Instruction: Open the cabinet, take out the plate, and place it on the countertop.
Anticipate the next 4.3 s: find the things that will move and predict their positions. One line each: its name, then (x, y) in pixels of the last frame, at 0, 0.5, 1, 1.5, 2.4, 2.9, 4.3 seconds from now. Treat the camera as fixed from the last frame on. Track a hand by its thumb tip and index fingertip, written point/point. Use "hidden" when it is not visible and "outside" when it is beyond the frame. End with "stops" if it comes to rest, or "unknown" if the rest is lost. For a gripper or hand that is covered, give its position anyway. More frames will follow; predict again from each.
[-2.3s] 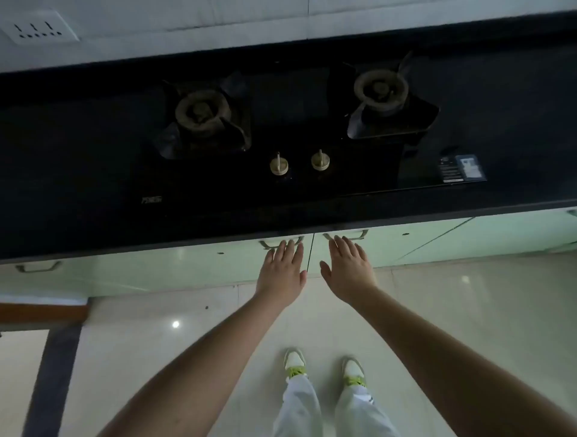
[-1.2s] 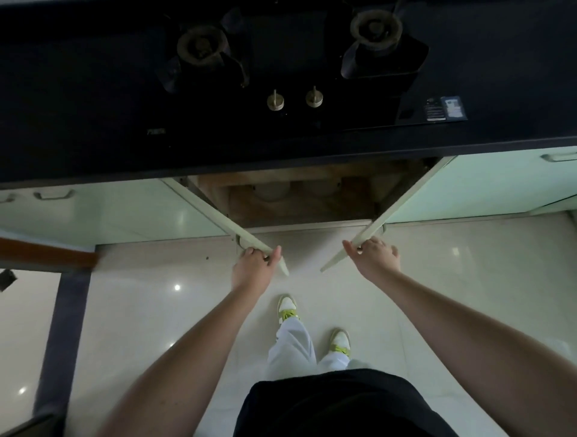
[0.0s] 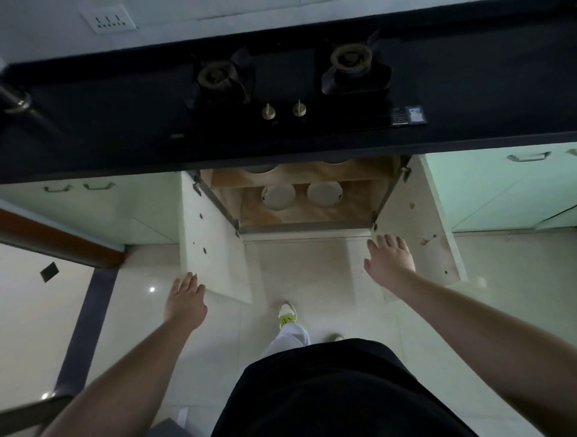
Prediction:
light green cabinet door: (215, 243) (189, 245) (174, 248) (197, 232) stops
white plate with cartoon rim: (335, 161) (335, 161) (335, 161) (335, 161) (335, 161) (335, 161) (327, 171)
left hand: (202, 299)/(201, 280) (162, 302)/(162, 285) (163, 295)/(162, 282) (235, 239)/(234, 218) (306, 196)/(302, 183) (318, 173)/(315, 160) (309, 171)/(309, 162)
right hand: (366, 257)/(372, 242) (315, 254)/(318, 236) (287, 258)/(294, 237) (306, 240)/(317, 217) (328, 195)/(335, 180) (337, 176)/(345, 165) (352, 177)/(351, 173)

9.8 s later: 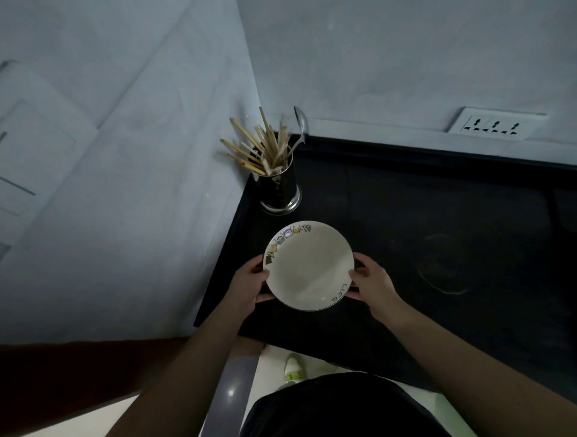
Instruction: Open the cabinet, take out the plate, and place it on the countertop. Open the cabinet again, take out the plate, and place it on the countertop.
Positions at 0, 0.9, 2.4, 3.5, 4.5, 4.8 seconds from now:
left hand: (268, 272)/(270, 254) (273, 276)/(266, 259) outside unknown
right hand: (348, 271)/(351, 253) (354, 267)/(358, 252) outside unknown

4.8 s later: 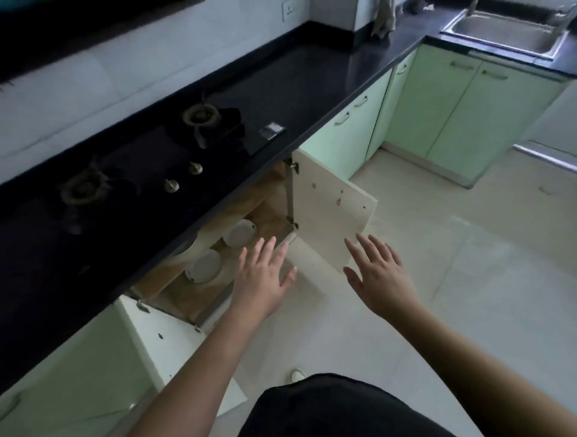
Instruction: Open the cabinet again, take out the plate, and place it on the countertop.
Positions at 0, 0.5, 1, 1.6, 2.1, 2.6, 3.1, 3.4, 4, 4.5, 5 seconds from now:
white plate with cartoon rim: (186, 245) (186, 245) (186, 245) (186, 245) (186, 245) (186, 245) (186, 245) (183, 239) (181, 241) (210, 259) (231, 278)
left hand: (295, 266)/(283, 239) (243, 247)/(227, 233) (240, 257)/(217, 254) (227, 282)/(205, 279) (216, 266)/(198, 265) (200, 259)/(185, 258) (174, 249)/(159, 246) (152, 250)/(148, 251) (160, 258)/(155, 255) (195, 285)/(192, 284) (213, 316)/(211, 311)
right hand: (345, 267)/(350, 238) (280, 235)/(276, 211) (259, 231)/(244, 218) (246, 255)/(233, 241) (231, 252)/(222, 241) (215, 248)/(207, 238) (202, 236)/(195, 226) (195, 215)/(198, 221) (194, 221)/(190, 219) (227, 241)/(219, 241) (252, 250)/(242, 248)

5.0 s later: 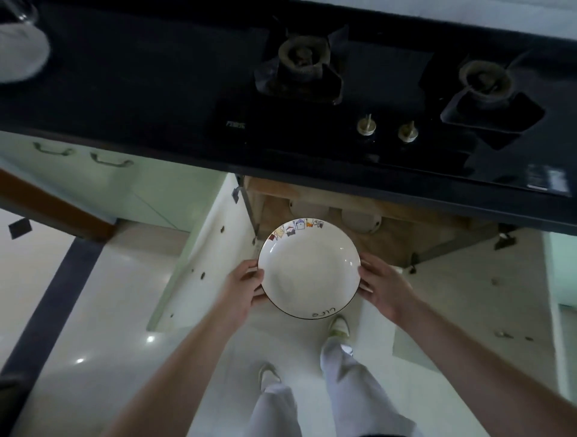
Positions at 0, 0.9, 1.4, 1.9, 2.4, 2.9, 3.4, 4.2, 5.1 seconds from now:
white plate with cartoon rim: (309, 268) (351, 363) outside outside outside outside outside (104, 63) (138, 72)
left hand: (262, 274)/(266, 267) (225, 355)/(230, 315) outside outside outside outside outside (65, 60)/(77, 52) (99, 66)/(107, 59)
right hand: (356, 269)/(350, 255) (437, 318)/(424, 285) (275, 359)/(252, 339) outside outside outside outside (147, 76)/(151, 65) (173, 81)/(179, 73)

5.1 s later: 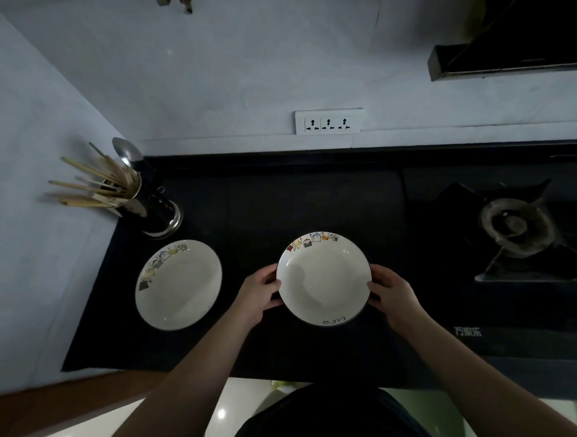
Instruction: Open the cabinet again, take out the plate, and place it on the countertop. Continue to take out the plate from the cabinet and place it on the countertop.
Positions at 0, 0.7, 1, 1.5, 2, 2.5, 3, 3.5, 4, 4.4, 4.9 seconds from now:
left hand: (281, 281)/(277, 262) (281, 280)/(271, 265) (266, 284)/(266, 270) (228, 328)/(224, 295) (181, 396)/(189, 346) outside outside outside outside outside outside
right hand: (365, 281)/(364, 266) (366, 281)/(365, 270) (367, 274)/(369, 259) (303, 325)/(306, 297) (273, 425)/(290, 378) outside outside unknown

